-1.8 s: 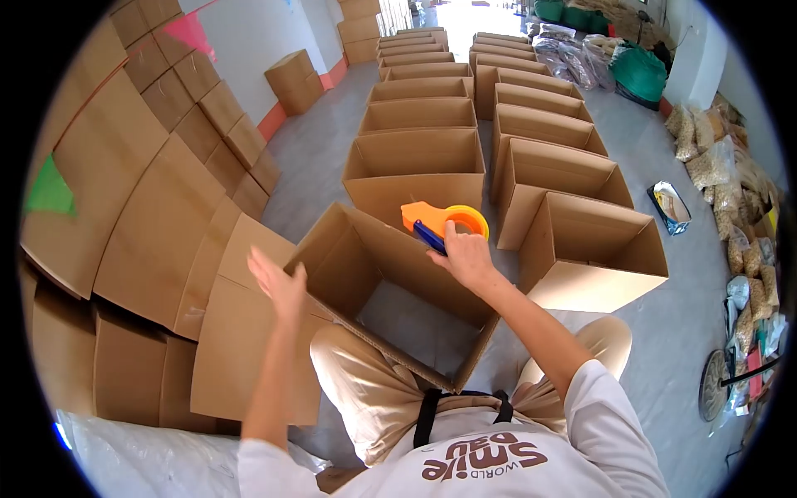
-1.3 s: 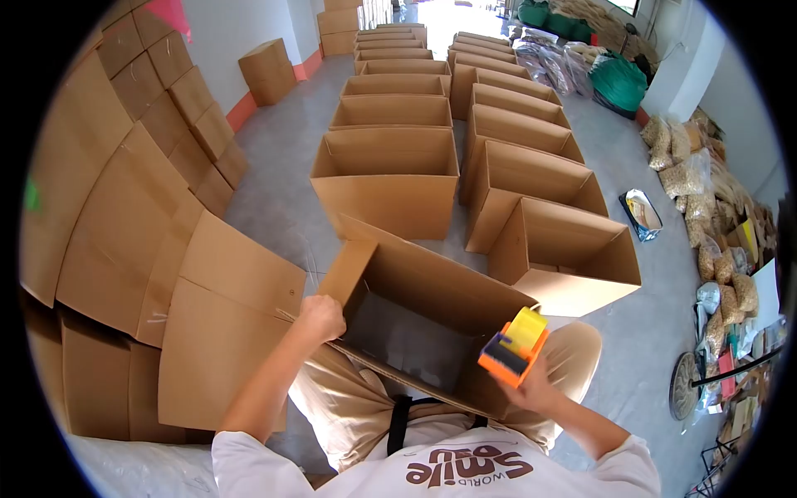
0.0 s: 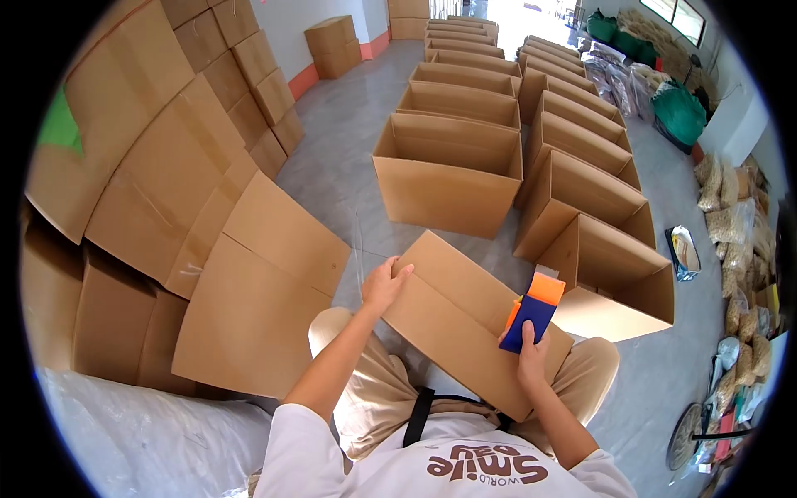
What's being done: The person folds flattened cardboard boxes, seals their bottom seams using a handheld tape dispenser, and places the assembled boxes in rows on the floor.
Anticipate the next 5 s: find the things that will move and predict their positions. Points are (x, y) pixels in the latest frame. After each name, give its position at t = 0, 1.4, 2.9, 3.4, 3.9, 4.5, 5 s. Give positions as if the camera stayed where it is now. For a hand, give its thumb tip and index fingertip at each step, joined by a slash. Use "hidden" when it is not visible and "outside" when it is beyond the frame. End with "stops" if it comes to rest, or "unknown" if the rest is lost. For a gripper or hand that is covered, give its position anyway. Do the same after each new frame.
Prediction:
brown cardboard box: (467, 321) (469, 325) (466, 327) (460, 313) (406, 288) (403, 282) (433, 291)
orange and blue tape dispenser: (532, 311) (448, 292) (476, 317) (539, 370) (576, 369) (474, 372) (526, 332)
left hand: (413, 266)/(396, 258) (406, 251)/(393, 245) (398, 250)/(392, 267) (399, 239)/(381, 223) (419, 263)/(384, 234) (419, 266)/(378, 229) (370, 250)/(346, 238)
right hand: (529, 319)/(517, 316) (459, 288)/(455, 304) (493, 321)/(488, 324) (548, 373)/(548, 374) (583, 367)/(588, 372) (466, 368)/(481, 368) (524, 325)/(516, 331)

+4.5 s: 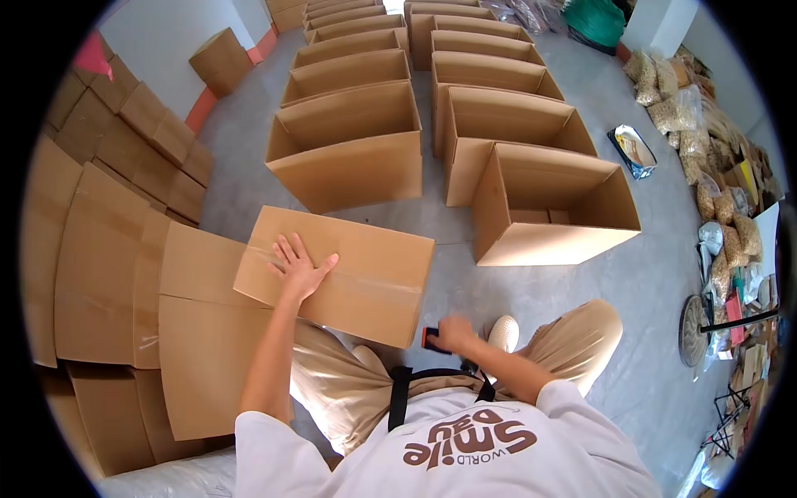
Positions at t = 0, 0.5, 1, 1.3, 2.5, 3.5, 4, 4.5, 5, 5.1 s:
brown cardboard box: (339, 274) (360, 280) (270, 172) (314, 206) (339, 226) stops
brown cardboard box: (212, 334) (212, 334) (212, 334) (212, 334) (205, 325) (351, 310) (350, 298) (345, 311) (365, 290) (368, 292)
orange and blue tape dispenser: (438, 340) (474, 286) (511, 170) (476, 200) (470, 291) (566, 249) (430, 308) (445, 297) (475, 192) (466, 196)
left hand: (336, 257)/(288, 235) (287, 259)/(265, 254) (214, 272)/(161, 271) (322, 257)/(264, 247) (169, 351)/(160, 350) (296, 307)/(299, 292) (300, 260)/(279, 249) (298, 293)/(299, 285) (343, 348)/(340, 330) (353, 355)/(349, 338)
right hand: (428, 339)/(445, 334) (467, 281)/(464, 287) (509, 192)/(508, 191) (471, 212)/(478, 210) (476, 305)/(474, 296) (560, 271)/(555, 249) (432, 363)/(452, 310) (445, 331)/(472, 302) (462, 222)/(487, 207) (456, 222)/(481, 206)

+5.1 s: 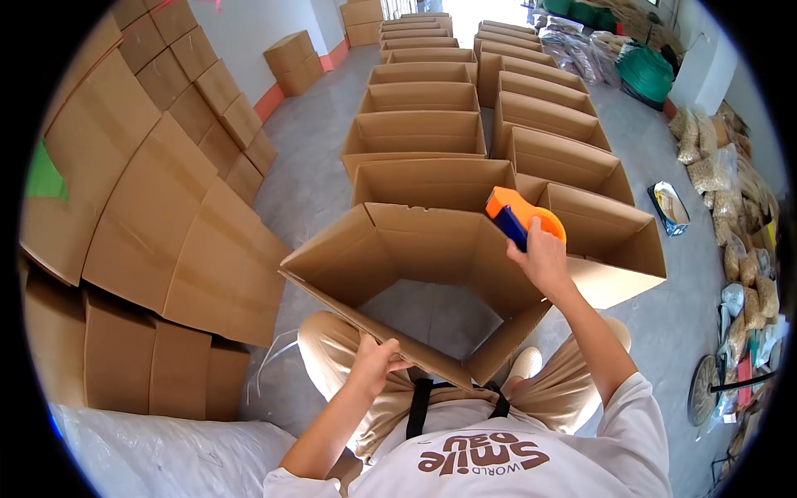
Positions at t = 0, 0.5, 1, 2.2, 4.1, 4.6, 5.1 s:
brown cardboard box: (421, 293) (417, 297) (456, 308) (452, 311) stops
orange and blue tape dispenser: (522, 220) (512, 228) (479, 309) (521, 305) (421, 281) stops
left hand: (399, 344)/(396, 330) (307, 253)/(270, 230) (386, 298)/(365, 295) (395, 287)/(374, 266) (389, 259)/(394, 265) (380, 256)/(385, 263) (392, 260)/(396, 269)
right hand: (510, 242)/(533, 232) (502, 259)/(528, 243) (471, 340)/(488, 314) (506, 316)/(515, 301) (431, 273)/(429, 287) stops

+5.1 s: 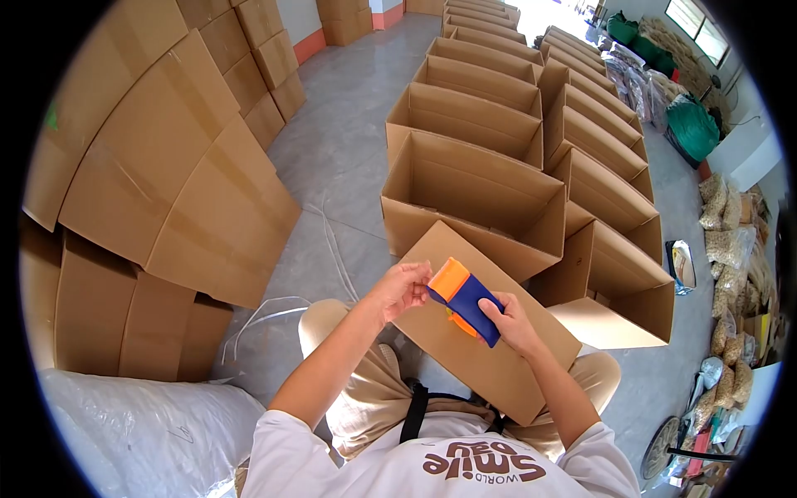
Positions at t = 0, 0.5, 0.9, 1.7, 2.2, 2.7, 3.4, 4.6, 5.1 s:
brown cardboard box: (479, 326) (479, 326) (479, 326) (479, 326) (479, 326) (474, 320) (506, 336) (473, 305) (458, 297)
orange and blue tape dispenser: (466, 301) (466, 302) (463, 302) (470, 314) (469, 312) (469, 310) (470, 313) (526, 335) (573, 374)
left hand: (432, 266)/(434, 277) (438, 270)/(440, 280) (440, 267)/(441, 278) (375, 220)/(368, 232) (368, 219)/(358, 224) (404, 271)/(401, 281) (407, 243)/(411, 258) (391, 260)/(375, 231) (394, 262)/(375, 230)
right hand: (480, 300)/(469, 305) (481, 301)/(469, 305) (477, 301)/(468, 308) (481, 318)/(478, 315) (480, 314)/(480, 317) (480, 312)/(480, 318) (484, 316)/(478, 314) (537, 343)/(535, 343) (566, 374)/(581, 376)

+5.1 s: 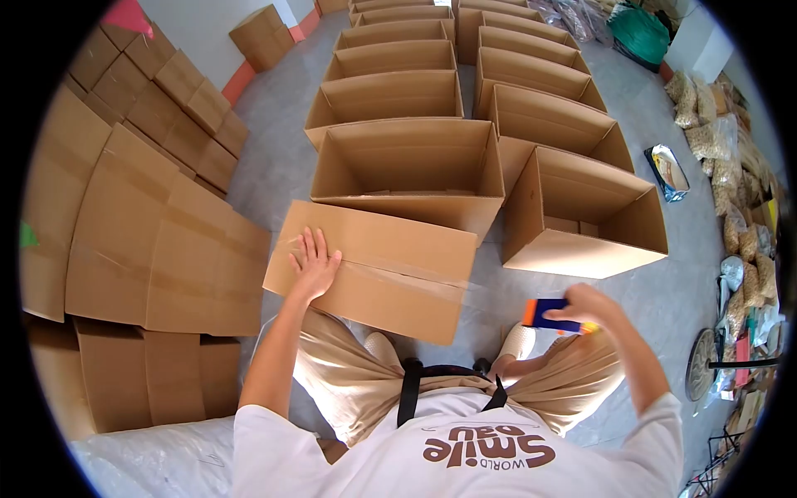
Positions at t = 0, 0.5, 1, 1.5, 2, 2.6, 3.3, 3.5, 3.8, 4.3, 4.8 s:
brown cardboard box: (371, 269) (364, 265) (365, 271) (385, 270) (346, 222) (422, 267) (392, 243) (390, 236) (381, 214) (410, 163) (410, 163)
orange and blue tape dispenser: (555, 315) (472, 326) (485, 281) (537, 260) (705, 248) (563, 246) (618, 240) (607, 234) (600, 234) (586, 229) (586, 227)
left hand: (339, 253)/(316, 231) (347, 255)/(311, 229) (377, 278)/(375, 258) (278, 251)/(254, 253) (135, 334)/(140, 298) (347, 310)/(375, 301) (358, 273)/(365, 273) (352, 250)/(363, 256) (342, 217)/(352, 224) (365, 186)/(379, 194) (329, 337)/(325, 331)
right hand: (545, 317)/(567, 315) (467, 322)/(486, 324) (484, 279)/(483, 286) (534, 263)/(532, 264) (653, 288)/(655, 261) (567, 266)/(562, 256) (613, 257)/(610, 252) (605, 250)/(601, 245) (599, 248)/(595, 246) (584, 246)/(582, 241) (582, 244)/(588, 236)

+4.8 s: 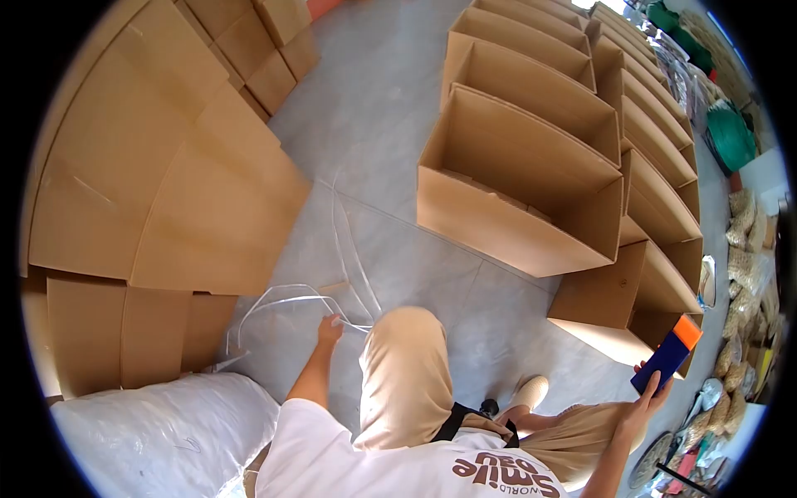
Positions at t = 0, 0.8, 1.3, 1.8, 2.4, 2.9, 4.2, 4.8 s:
orange and blue tape dispenser: (666, 356) (663, 359) (659, 361) (660, 377) (648, 374) (691, 457) (548, 448) outside
white plastic string: (305, 296) (319, 298) (328, 304) (346, 302) (346, 369) (284, 270) (513, 388) (577, 471)
left hand: (344, 324)/(340, 314) (358, 311)/(356, 312) (349, 317)/(346, 326) (366, 316)/(363, 321) (335, 376)/(332, 376) (324, 259)/(327, 251) (506, 399)/(521, 396) (559, 475)/(570, 469)
right hand: (659, 372)/(661, 361) (652, 381)/(669, 375) (649, 385)/(669, 379) (650, 404)/(666, 392) (638, 394)/(653, 387) (676, 462)/(682, 447) (536, 424)/(538, 426) outside/(620, 447)

